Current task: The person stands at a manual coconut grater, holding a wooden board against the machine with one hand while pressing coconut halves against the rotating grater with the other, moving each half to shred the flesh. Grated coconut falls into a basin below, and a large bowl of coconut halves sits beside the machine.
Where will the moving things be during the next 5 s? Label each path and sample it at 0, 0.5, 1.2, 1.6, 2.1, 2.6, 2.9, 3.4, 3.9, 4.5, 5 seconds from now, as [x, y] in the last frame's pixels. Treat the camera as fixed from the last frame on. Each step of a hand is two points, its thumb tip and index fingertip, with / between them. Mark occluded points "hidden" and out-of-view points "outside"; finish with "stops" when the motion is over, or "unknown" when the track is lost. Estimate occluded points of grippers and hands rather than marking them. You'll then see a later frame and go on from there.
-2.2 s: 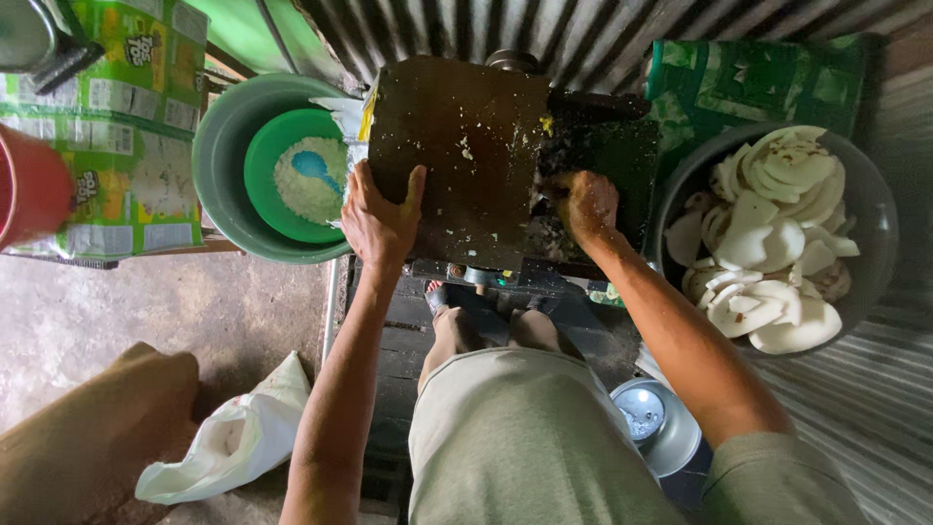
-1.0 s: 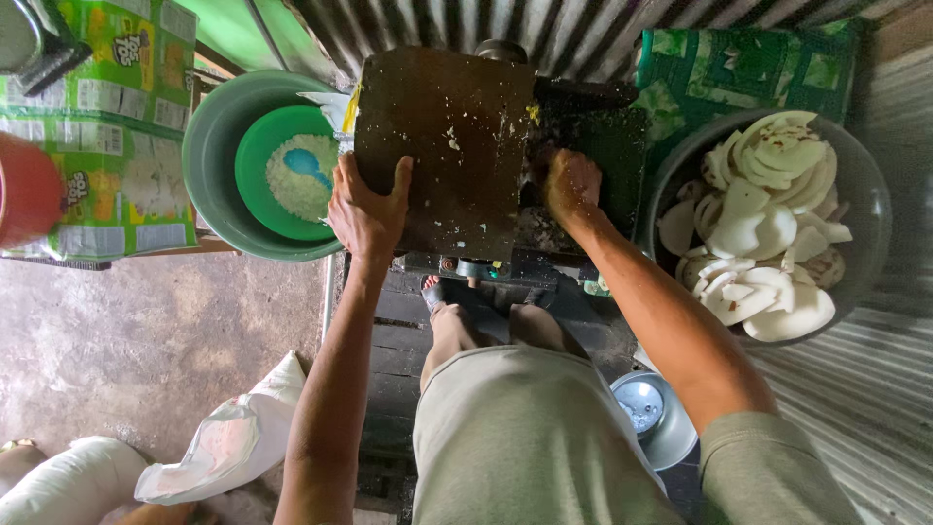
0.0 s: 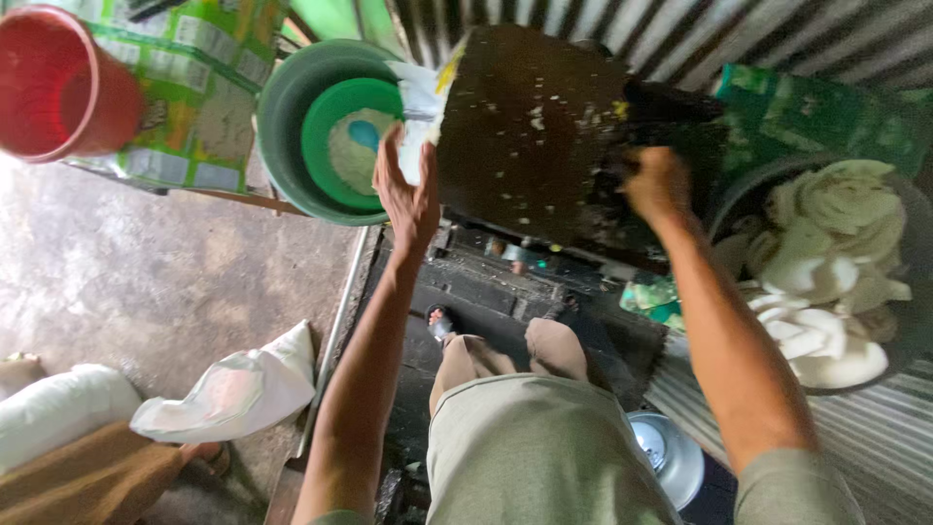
small coconut meat piece: [627, 169] [765, 234] hidden hidden hidden hidden hidden hidden hidden hidden hidden
white coconut meat slice: [795, 260] [795, 260] [795, 260] [823, 235] [803, 244] [837, 198] [814, 161] [652, 163] [618, 165] stops
left hand: [427, 147]/[399, 126] [416, 326]/[399, 321] [450, 131]/[407, 121] [434, 132]/[396, 137] [446, 136]/[413, 138] [449, 138]/[417, 138] stops
right hand: [621, 158]/[623, 156] [765, 233]/[775, 223] [755, 281]/[770, 274] [758, 254]/[804, 223] [804, 244]/[808, 226] [790, 244]/[824, 229] [726, 194]/[752, 150] [629, 185]/[625, 159] [595, 179]/[599, 171] [586, 173]/[594, 174] [590, 176]/[590, 166]

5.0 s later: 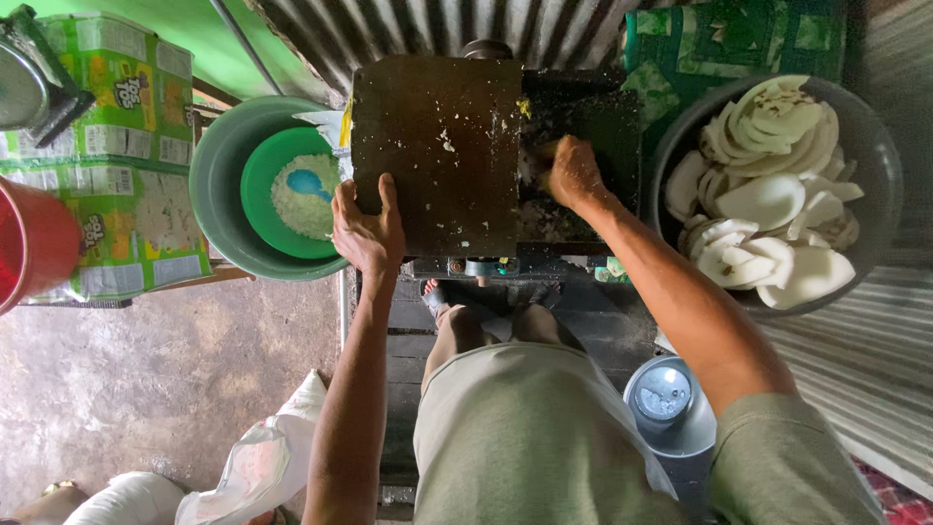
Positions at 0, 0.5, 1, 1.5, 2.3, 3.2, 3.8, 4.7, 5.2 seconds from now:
coconut meat slice with brown patches: [684, 185] [684, 185] [684, 185] [684, 185] [684, 185] [680, 178] [669, 159] [549, 170] [547, 165]
left hand: [386, 177]/[354, 185] [387, 176]/[356, 183] [387, 175]/[354, 182] [384, 177]/[351, 182] [383, 178]/[352, 185] [359, 183]/[329, 194] [372, 178]/[345, 191] [388, 178]/[361, 188] [388, 177]/[358, 188]
right hand: [532, 164]/[530, 154] [543, 168]/[545, 162] [536, 165]/[526, 154] [523, 162]/[529, 161] [546, 148]/[545, 149] [642, 193]/[675, 164] [707, 163]/[699, 138] [573, 173]/[572, 163] [568, 161]/[564, 153]

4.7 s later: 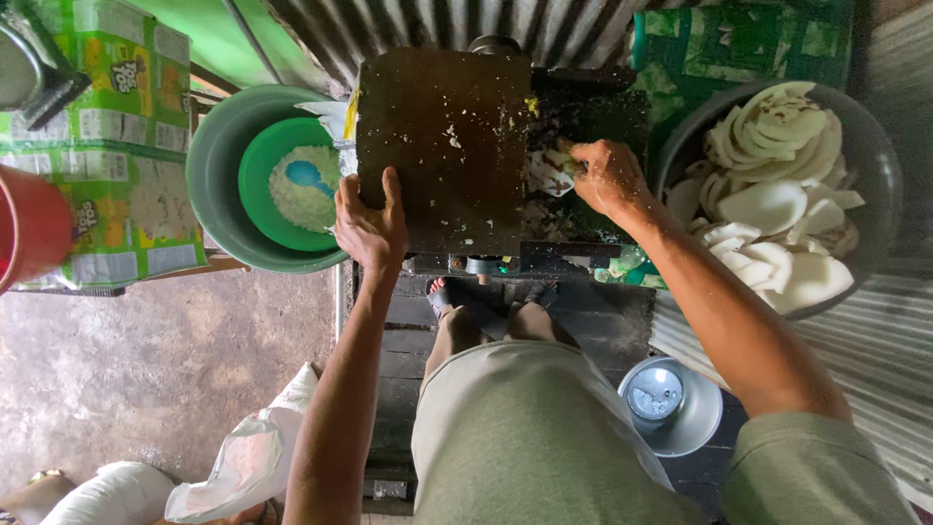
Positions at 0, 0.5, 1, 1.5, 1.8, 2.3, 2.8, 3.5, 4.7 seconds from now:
right hand: [576, 172]/[574, 162] [570, 160]/[567, 152] [563, 162]/[560, 151] [561, 162]/[564, 160] [553, 156]/[569, 146] [567, 160]/[568, 138] [554, 165]/[567, 139] [562, 167]/[565, 147] [546, 169]/[557, 162]

